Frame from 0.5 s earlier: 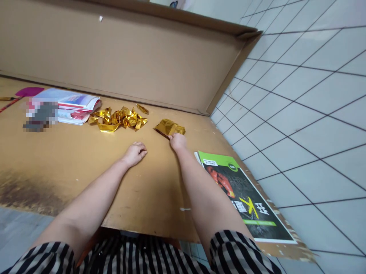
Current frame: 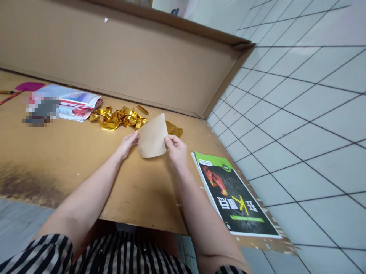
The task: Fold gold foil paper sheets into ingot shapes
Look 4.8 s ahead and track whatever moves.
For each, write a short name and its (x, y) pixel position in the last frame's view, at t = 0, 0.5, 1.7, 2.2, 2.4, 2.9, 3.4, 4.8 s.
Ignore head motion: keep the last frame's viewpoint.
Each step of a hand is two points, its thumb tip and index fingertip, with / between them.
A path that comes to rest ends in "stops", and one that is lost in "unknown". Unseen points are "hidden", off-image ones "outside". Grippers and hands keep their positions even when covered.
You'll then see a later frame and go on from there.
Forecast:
gold foil sheet with pale backing: (153, 138) (149, 147) (151, 150) (151, 149) (150, 149) (149, 152) (148, 154) (144, 153)
left hand: (140, 132)/(140, 136) (144, 146)/(142, 141) (136, 133)/(137, 139) (140, 146)/(138, 139) (139, 143)/(137, 139) (132, 153)/(136, 155) (148, 152)/(145, 153) (143, 154)/(141, 144)
right hand: (163, 137)/(162, 139) (163, 146)/(164, 149) (163, 149)/(163, 147) (168, 144)/(163, 146) (161, 150)/(160, 149) (163, 157)/(153, 155) (138, 163)/(137, 152) (139, 160)/(143, 149)

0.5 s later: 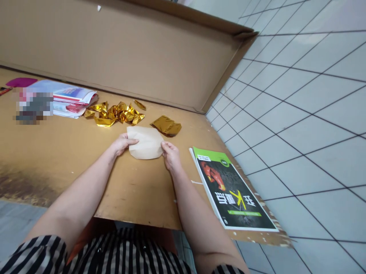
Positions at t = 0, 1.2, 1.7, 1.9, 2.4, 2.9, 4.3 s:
left hand: (140, 142)/(138, 137) (133, 129)/(134, 135) (136, 141)/(135, 135) (135, 139)/(133, 135) (129, 149)/(133, 152) (145, 148)/(142, 149) (140, 150)/(138, 140)
right hand: (160, 141)/(161, 145) (160, 145)/(160, 142) (165, 139)/(161, 142) (158, 145)/(158, 145) (161, 152)/(151, 151) (135, 159)/(134, 148) (136, 156)/(140, 145)

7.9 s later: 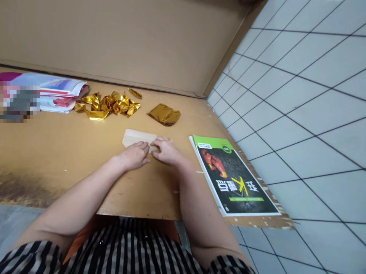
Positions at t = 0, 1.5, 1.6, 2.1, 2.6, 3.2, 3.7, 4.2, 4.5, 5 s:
left hand: (149, 160)/(150, 150) (140, 149)/(137, 150) (142, 152)/(138, 152) (137, 154)/(142, 150) (132, 148)/(130, 147) (132, 145)/(129, 144) (144, 147)/(141, 137) (139, 145)/(139, 136) (134, 142)/(131, 134) (149, 150)/(148, 139)
right hand: (152, 150)/(148, 147) (156, 143)/(151, 143) (156, 143)/(151, 143) (139, 152)/(135, 140) (145, 153)/(144, 144) (152, 148)/(150, 141) (145, 144)/(145, 136) (140, 144)/(142, 136) (147, 144)/(148, 137) (147, 145)/(148, 137)

